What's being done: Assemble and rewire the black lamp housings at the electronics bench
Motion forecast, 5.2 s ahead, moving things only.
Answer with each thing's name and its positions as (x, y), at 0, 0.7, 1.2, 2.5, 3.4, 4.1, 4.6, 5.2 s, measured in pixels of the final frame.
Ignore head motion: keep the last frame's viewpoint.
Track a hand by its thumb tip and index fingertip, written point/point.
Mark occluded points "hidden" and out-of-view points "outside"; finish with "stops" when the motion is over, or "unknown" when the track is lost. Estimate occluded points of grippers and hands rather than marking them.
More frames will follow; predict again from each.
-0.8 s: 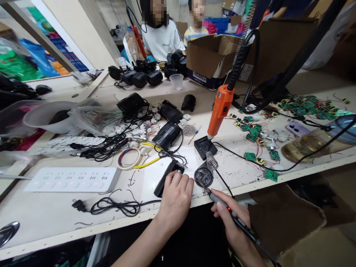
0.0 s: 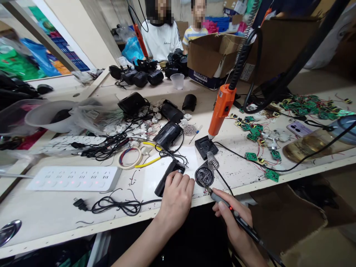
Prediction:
soldering iron: (231, 211) (233, 210) (230, 210) (176, 209) (170, 202) (174, 207) (177, 206) (182, 204)
open black lamp housing: (168, 177) (169, 177) (168, 176) (159, 177) (156, 173) (153, 177) (155, 177) (157, 172)
small green circuit board: hidden hidden hidden hidden (156, 188) (156, 190) (158, 191) (163, 195)
left hand: (190, 184)/(193, 186) (190, 184)/(194, 185) (190, 185)/(194, 186) (145, 176)/(147, 178) (155, 188)/(154, 192) (150, 211)/(145, 218) (143, 191)/(147, 188) (153, 188)/(166, 185)
right hand: (220, 203)/(214, 190) (223, 202)/(216, 191) (220, 202)/(214, 191) (170, 194)/(160, 187) (166, 192)/(159, 183) (166, 192)/(162, 183) (169, 190)/(166, 182) (176, 194)/(171, 187)

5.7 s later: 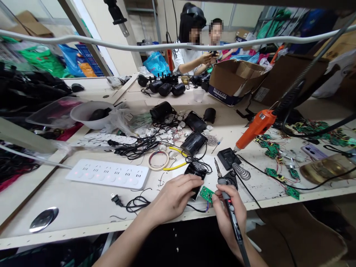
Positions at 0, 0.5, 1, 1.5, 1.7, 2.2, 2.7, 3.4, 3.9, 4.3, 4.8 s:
soldering iron: (229, 208) (221, 203) (217, 199) (216, 196) (214, 197) (215, 197) (216, 198) (217, 199) (219, 200) (239, 223) (235, 224)
small green circuit board: (207, 194) (202, 192) (198, 189) (196, 186) (195, 187) (197, 188) stops
left hand: (192, 191)/(204, 185) (186, 192)/(193, 180) (186, 181)/(187, 180) (186, 184)/(188, 185) (187, 185)/(188, 188) (187, 190)/(192, 193) (189, 187)/(193, 190) stops
right hand: (216, 195)/(216, 187) (211, 191)/(210, 183) (207, 189)/(206, 181) (205, 185)/(204, 177) (205, 184)/(202, 177) (206, 185)/(203, 178) (207, 185)/(205, 178) (208, 184)/(205, 177) (209, 186)/(207, 178) (230, 218)/(222, 203) (222, 217)/(215, 206)

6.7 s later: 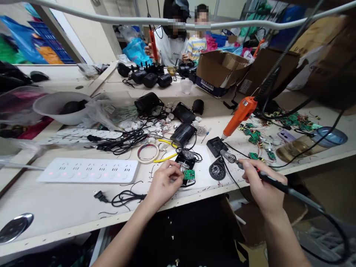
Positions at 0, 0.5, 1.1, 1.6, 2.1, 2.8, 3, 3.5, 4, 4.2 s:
soldering iron: (257, 172) (239, 172) stops
open black lamp housing: (186, 164) (179, 167) (179, 167) (181, 165) (182, 164) (175, 167) (173, 168) (172, 169) stops
small green circuit board: (190, 175) (188, 174) (183, 177) (179, 180) stops
black power cord with plug: (125, 199) (125, 199) (125, 199) (125, 199) (125, 199) (125, 199) (125, 199) (177, 221) (175, 220) (173, 220)
left hand: (182, 176)/(183, 179) (164, 178)/(167, 172) (174, 181)/(173, 176) (175, 181)/(175, 177) (175, 182)/(180, 177) (168, 185)/(175, 179) (168, 186)/(175, 181) (167, 188)/(175, 183) stops
right hand: (246, 163)/(241, 161) (207, 184)/(207, 183) (193, 176)/(185, 177) (188, 177)/(182, 180) (189, 178)/(185, 184) (176, 192)/(168, 186) (182, 187)/(179, 188) (189, 179)/(186, 181) (192, 182)/(185, 180) (192, 183)/(185, 182)

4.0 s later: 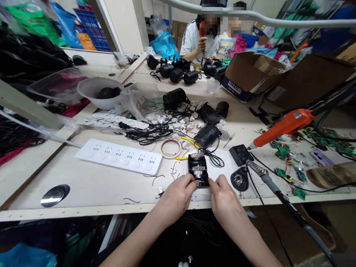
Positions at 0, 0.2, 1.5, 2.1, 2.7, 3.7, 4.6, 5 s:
small green circuit board: (201, 183) (200, 184) (198, 184) (195, 183) hidden (193, 183) stops
black power cord with plug: (195, 222) (193, 221) (187, 222) (180, 223) (201, 205) stops
left hand: (193, 187)/(200, 185) (193, 188)/(199, 185) (192, 187)/(198, 186) (189, 181)/(194, 182) (184, 182)/(192, 181) (181, 182)/(194, 176) (187, 192)/(182, 176) (157, 227)/(157, 225)
right hand: (215, 187)/(207, 183) (216, 188)/(208, 185) (210, 191)/(202, 180) (203, 194)/(197, 181) (196, 179)/(188, 174) (202, 186)/(195, 180) (223, 168)/(218, 166) (214, 198)/(208, 194)

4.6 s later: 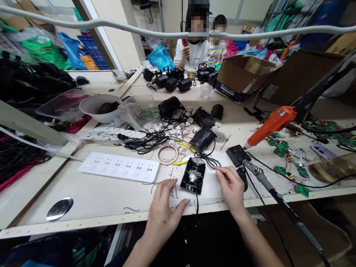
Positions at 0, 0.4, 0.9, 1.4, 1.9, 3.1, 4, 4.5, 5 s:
black power cord with plug: (197, 209) (197, 209) (189, 226) (188, 223) (154, 247) (158, 181) (162, 181) stops
left hand: (184, 197)/(179, 181) (159, 235)/(159, 233) (165, 222)/(176, 208) (168, 222)/(180, 210) (109, 251)/(135, 227) (147, 169)/(151, 169) (146, 168)/(150, 169) (146, 168)/(149, 170) (137, 171)/(147, 171)
right hand: (219, 171)/(214, 169) (212, 201)/(204, 197) (210, 192)/(203, 189) (204, 197)/(197, 193) (202, 195)/(196, 195) (203, 194)/(200, 194) (214, 190)/(210, 191) stops

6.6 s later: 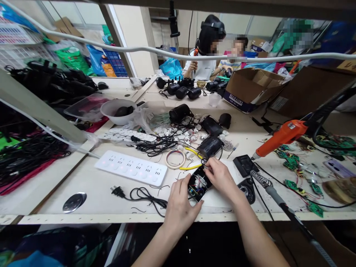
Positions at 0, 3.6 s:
left hand: (197, 198)/(190, 175) (119, 218)/(115, 201)
right hand: (208, 168)/(207, 169) (231, 171)/(230, 168)

